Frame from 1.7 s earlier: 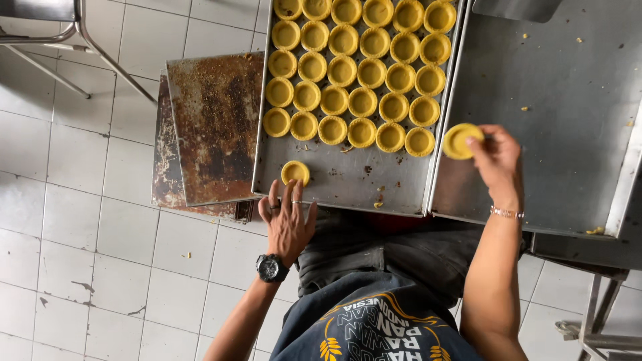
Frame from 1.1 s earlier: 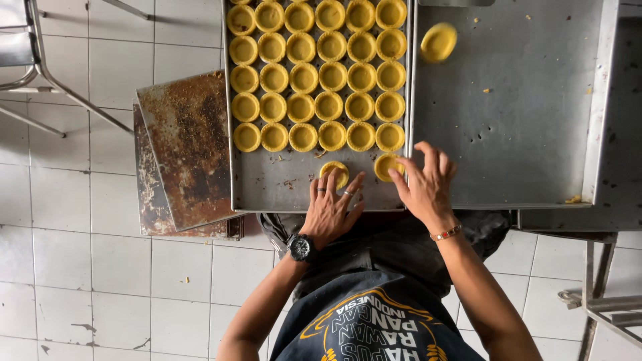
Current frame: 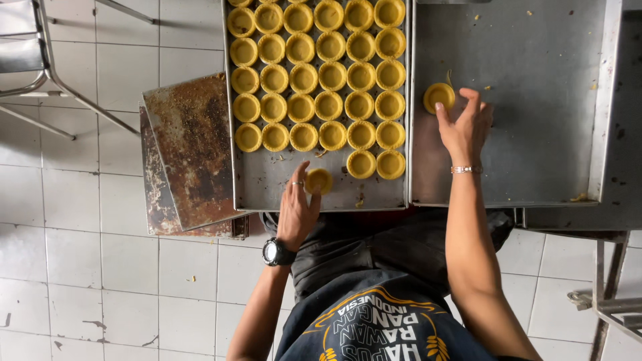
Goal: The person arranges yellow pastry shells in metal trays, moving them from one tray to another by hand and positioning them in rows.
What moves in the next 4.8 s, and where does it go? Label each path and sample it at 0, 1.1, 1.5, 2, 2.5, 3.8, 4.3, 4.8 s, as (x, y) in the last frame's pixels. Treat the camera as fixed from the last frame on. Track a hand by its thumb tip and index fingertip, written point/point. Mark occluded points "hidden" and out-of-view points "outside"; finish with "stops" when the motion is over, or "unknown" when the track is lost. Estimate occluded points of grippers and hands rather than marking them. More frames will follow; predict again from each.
yellow pastry shell: (319, 182) (331, 166) stops
yellow pastry shell: (438, 98) (285, 169) (302, 166) stops
yellow pastry shell: hidden (425, 70) (425, 70) (355, 159) (257, 174) (273, 167) stops
yellow pastry shell: hidden hidden hidden hidden (430, 57) (240, 194) (242, 167) (249, 166)
left hand: (316, 187)/(305, 161) (297, 193)/(284, 179) (337, 190)/(323, 165) (327, 185)/(315, 159) (279, 195)/(264, 181) (258, 203)/(244, 184) (281, 189)/(257, 163) (291, 188)/(273, 165)
right hand: (439, 106)/(462, 93) (477, 125)/(482, 116) (432, 83)/(451, 68) (367, 157)/(372, 148) (315, 183)/(312, 171) (282, 196)/(273, 176) (446, 91)/(454, 80) (438, 99)/(449, 93)

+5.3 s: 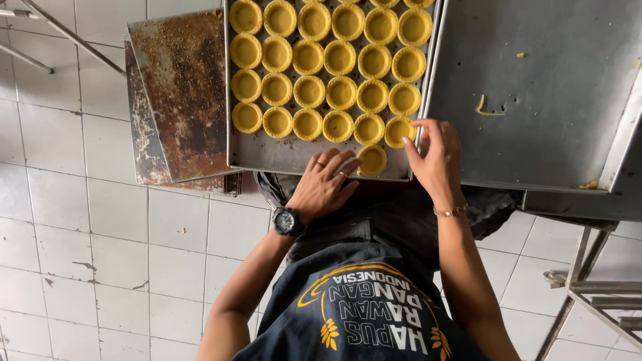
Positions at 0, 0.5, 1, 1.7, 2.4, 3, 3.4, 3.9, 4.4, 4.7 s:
yellow pastry shell: (371, 159) (398, 162) stops
yellow pastry shell: hidden hidden hidden hidden (345, 70) (305, 159) (318, 162) (351, 161) (365, 162) (363, 164)
left hand: (358, 182)/(360, 162) (403, 198)/(402, 172) (354, 201)/(353, 196) (334, 196)/(331, 196) (330, 129)/(317, 91) (308, 162)/(301, 146) (324, 168)/(318, 145) (371, 194)/(362, 167) (377, 190)/(375, 167) (347, 175)/(337, 176)
right hand: (405, 142)/(414, 126) (407, 122)/(411, 113) (480, 111)/(498, 101) (501, 60)/(505, 57) (358, 65)/(357, 45) outside (472, 74)/(464, 66) (471, 124)/(466, 114) stops

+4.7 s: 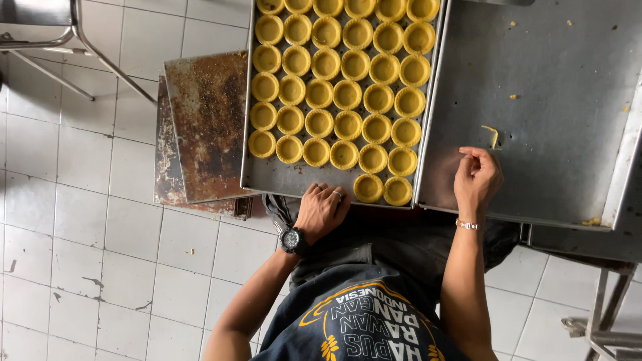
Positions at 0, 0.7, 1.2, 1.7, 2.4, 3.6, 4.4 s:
left hand: (351, 199)/(342, 200) (352, 191)/(339, 197) (352, 190)/(339, 195) (352, 188)/(340, 194) (352, 188)/(340, 194) (355, 187)/(341, 193) (351, 183)/(337, 196)

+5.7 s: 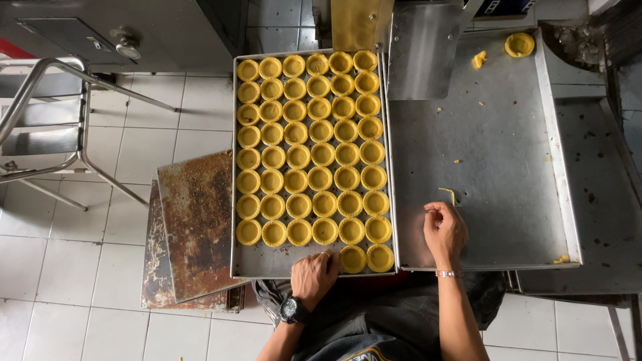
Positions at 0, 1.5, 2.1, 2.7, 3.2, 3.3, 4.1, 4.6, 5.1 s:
yellow pastry shell: hidden hidden hidden (416, 71) (405, 164) (424, 166) (293, 257) (289, 263) (327, 261)
yellow pastry shell: hidden hidden hidden hidden hidden hidden (435, 4) (435, 4) (386, 74)
left hand: (336, 254)/(324, 269) (335, 254)/(325, 269) (336, 253)/(325, 269) (336, 254)/(326, 268) (335, 256)/(322, 272) (335, 255)/(326, 268) (288, 260)/(293, 243) (293, 271)/(284, 259) (324, 268)/(313, 245)
right hand: (435, 213)/(427, 211) (436, 214)/(427, 210) (435, 212)/(427, 210) (441, 202)/(440, 187) (406, 165)/(421, 160) (429, 164)/(436, 165) (426, 146)/(424, 141) (433, 99)/(441, 96) (389, 84)/(400, 79)

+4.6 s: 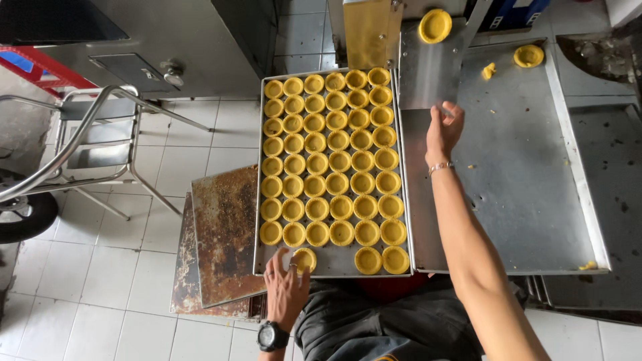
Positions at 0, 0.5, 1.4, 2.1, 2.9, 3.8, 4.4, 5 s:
yellow pastry shell: (303, 261) (338, 257) stops
yellow pastry shell: (434, 26) (391, 86) (286, 259) (298, 259) (311, 260) stops
yellow pastry shell: hidden (430, 26) (390, 148) (309, 256) (281, 254) (287, 260) stops
yellow pastry shell: hidden hidden hidden hidden (414, 110) (430, 215) stops
yellow pastry shell: hidden hidden hidden hidden hidden (418, 22) (322, 251) (261, 264)
left hand: (306, 267)/(298, 257) (333, 260)/(325, 242) (309, 279)/(291, 264) (317, 252)/(308, 237) (301, 271)/(298, 261) (316, 269)/(307, 259) (317, 244)/(316, 232) (256, 263)/(256, 252)
right hand: (437, 107)/(446, 105) (393, 95)/(404, 89) (399, 146)/(410, 140) (329, 235)/(327, 225) (421, 113)/(430, 109) (419, 24)/(435, 22) (339, 203)/(337, 201) (399, 51)/(417, 27)

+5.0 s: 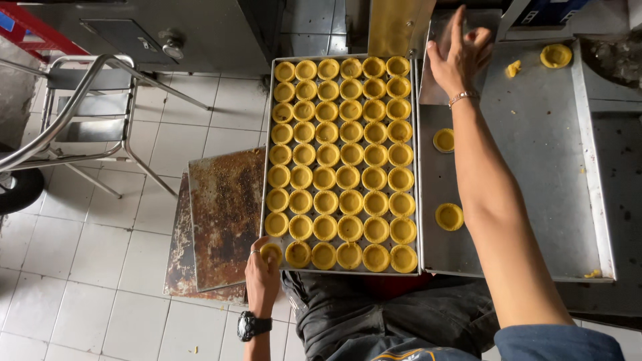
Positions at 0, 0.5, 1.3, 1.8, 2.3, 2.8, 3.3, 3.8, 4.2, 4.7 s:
yellow pastry shell: (445, 140) (445, 140) (445, 140) (445, 140) (445, 140) (445, 140) (445, 140) (445, 140) (445, 140) (526, 133)
yellow pastry shell: hidden hidden (454, 155) (517, 190) (517, 190) (517, 190) (517, 190) (517, 190) (517, 190) hidden
yellow pastry shell: hidden hidden hidden hidden (456, 29) (431, 79) (465, 150) (470, 202) stops
yellow pastry shell: hidden hidden hidden hidden hidden (455, 140) (455, 140) (455, 140) (475, 168) (507, 148)
left hand: (268, 255)/(268, 243) (270, 258)/(273, 248) (296, 268)/(288, 250) (310, 272)/(300, 248) (315, 279)/(300, 251) (313, 280)/(299, 252) (313, 278)/(299, 251) (315, 278)/(301, 251) stops
right hand: (433, 41)/(456, 17) (474, 55)/(469, 50) (457, 152)/(459, 146) (448, 163)/(448, 158) (460, 73)/(476, 59) (432, 69)/(444, 61) (466, 142)/(470, 138) (451, 158)/(456, 144) (484, 171)/(492, 162) (497, 158)/(511, 145)

